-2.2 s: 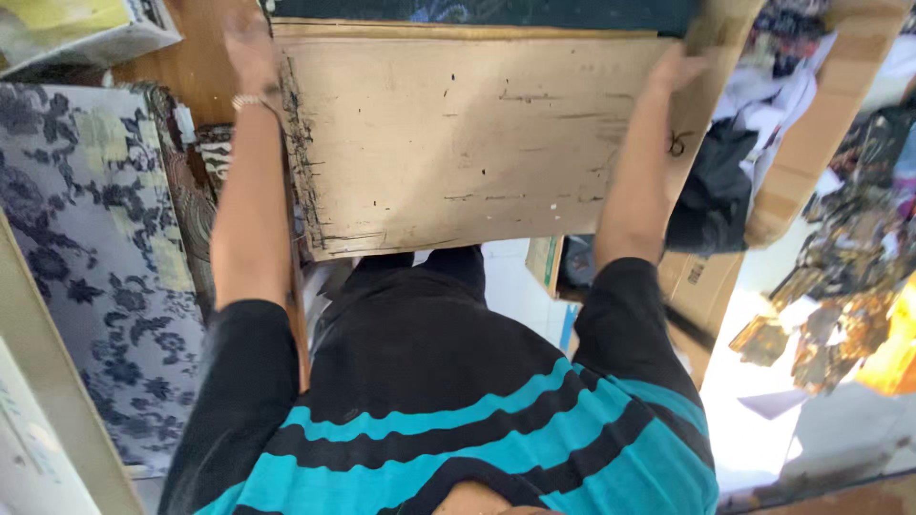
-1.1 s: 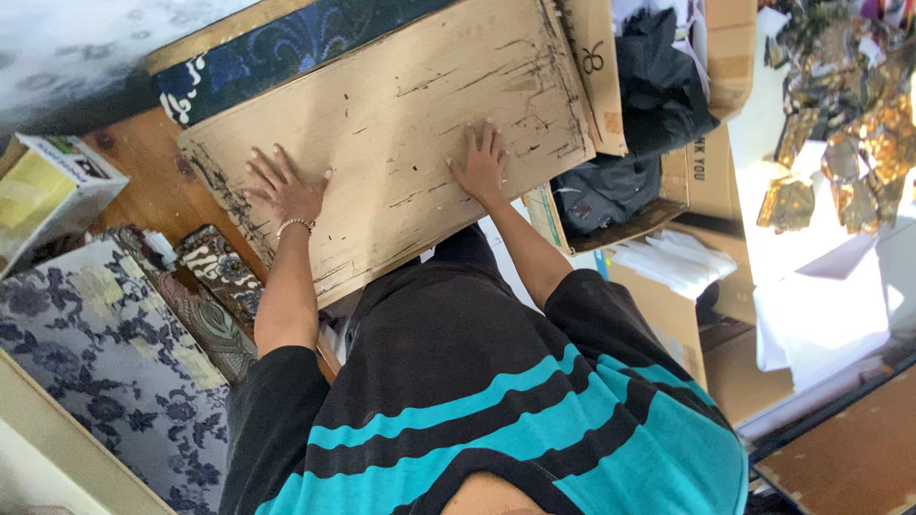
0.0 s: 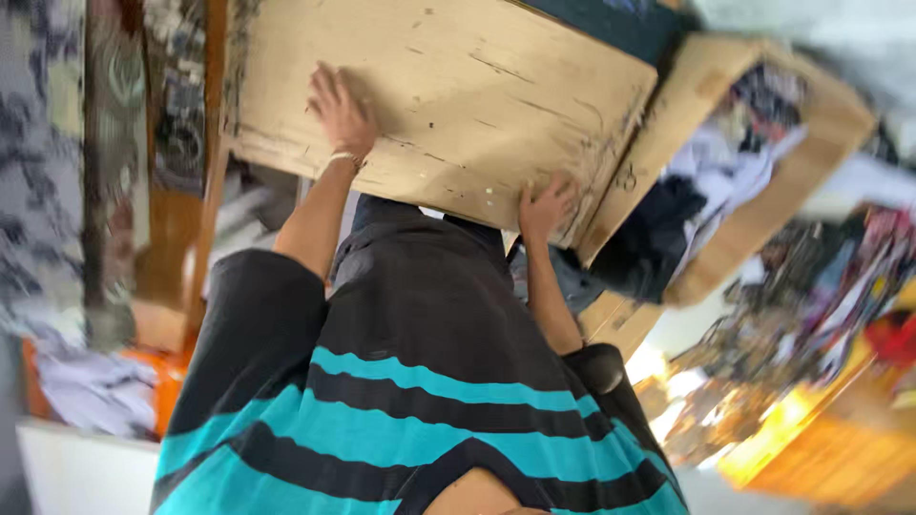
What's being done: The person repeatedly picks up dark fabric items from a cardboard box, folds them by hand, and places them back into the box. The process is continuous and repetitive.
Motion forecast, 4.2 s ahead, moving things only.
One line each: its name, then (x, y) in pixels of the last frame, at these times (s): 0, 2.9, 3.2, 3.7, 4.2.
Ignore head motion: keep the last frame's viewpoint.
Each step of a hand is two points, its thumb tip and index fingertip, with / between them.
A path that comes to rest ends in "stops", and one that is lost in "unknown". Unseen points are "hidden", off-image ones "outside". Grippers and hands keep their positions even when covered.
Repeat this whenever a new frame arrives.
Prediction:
blue patterned fabric strip: (587, 20) outside (533, 8) (494, 61) (496, 200)
left hand: (367, 92)/(329, 52) (365, 42)/(325, 22) (367, 64)/(320, 30) (440, 92)/(440, 71) (582, 316)/(598, 281)
right hand: (524, 174)/(568, 161) outside (536, 13)/outside (491, 128)/(509, 117) (529, 208)/(560, 199)

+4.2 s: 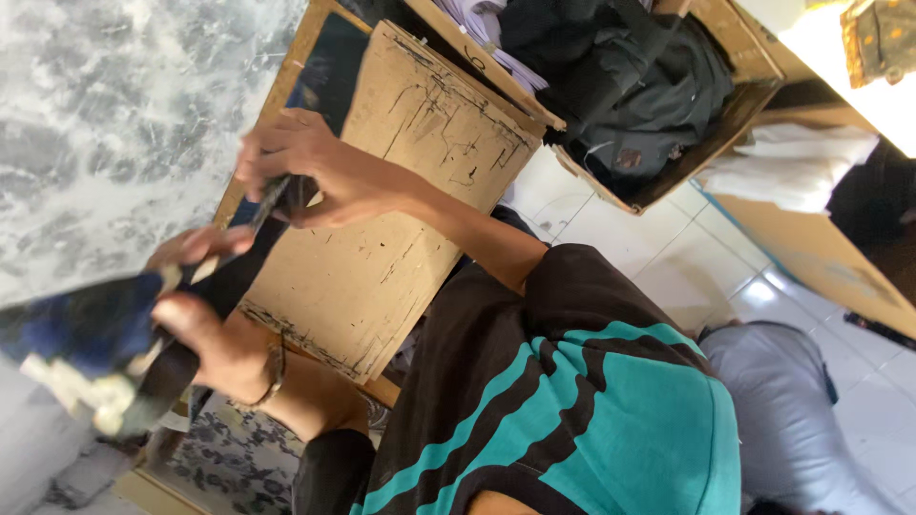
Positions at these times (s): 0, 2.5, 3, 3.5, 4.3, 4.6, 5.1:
blue patterned fabric strip: (165, 300) (332, 133) (318, 169) (303, 209) stops
right hand: (282, 225)/(259, 202) (350, 10)/outside unknown

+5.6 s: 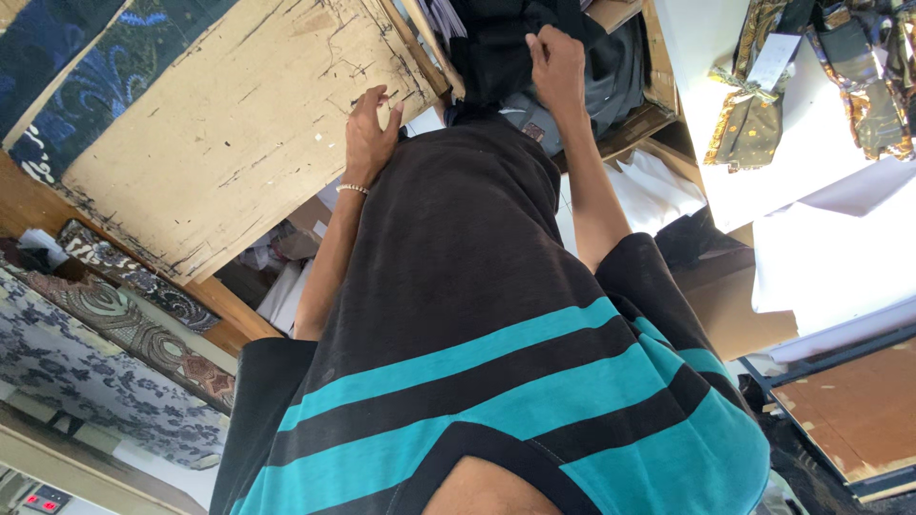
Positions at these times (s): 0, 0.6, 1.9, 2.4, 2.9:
black fabric strip: (522, 43) (540, 24) outside outside (245, 82)
left hand: (399, 103)/(384, 88) (394, 94)/(384, 82) outside outside outside
right hand: (529, 34)/(547, 51) (567, 13)/(563, 18) (514, 53)/(546, 20) (470, 103)/(476, 81) (500, 200)/(508, 176)

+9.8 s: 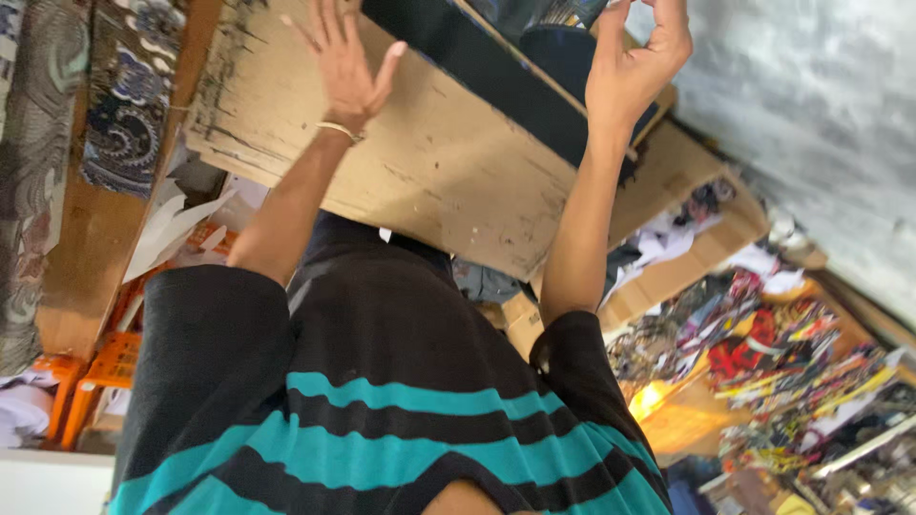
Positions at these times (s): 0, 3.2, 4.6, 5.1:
blue patterned fabric strip: (565, 43) (502, 145) (499, 237) (499, 237)
left hand: (401, 36)/outside outside (480, 278)/(490, 258) (534, 367)/(520, 370)
right hand: outside (611, 212)/(627, 212) unknown

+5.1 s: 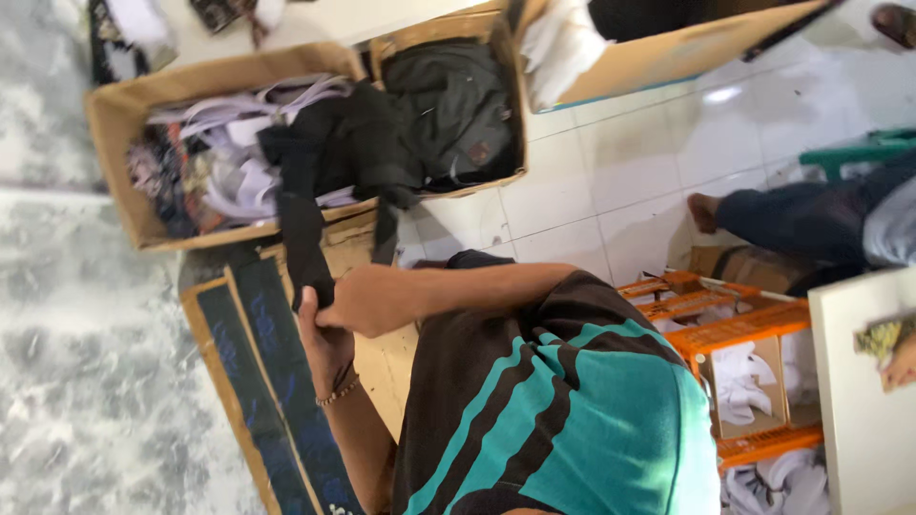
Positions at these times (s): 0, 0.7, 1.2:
black fabric strip: (303, 243) (431, 341) (395, 437)
left hand: (300, 296)/(328, 279) (409, 348)/(412, 321) (331, 456)/(320, 425)
right hand: (346, 322)/(332, 321) (477, 356)/(465, 310) (485, 432)/(477, 406)

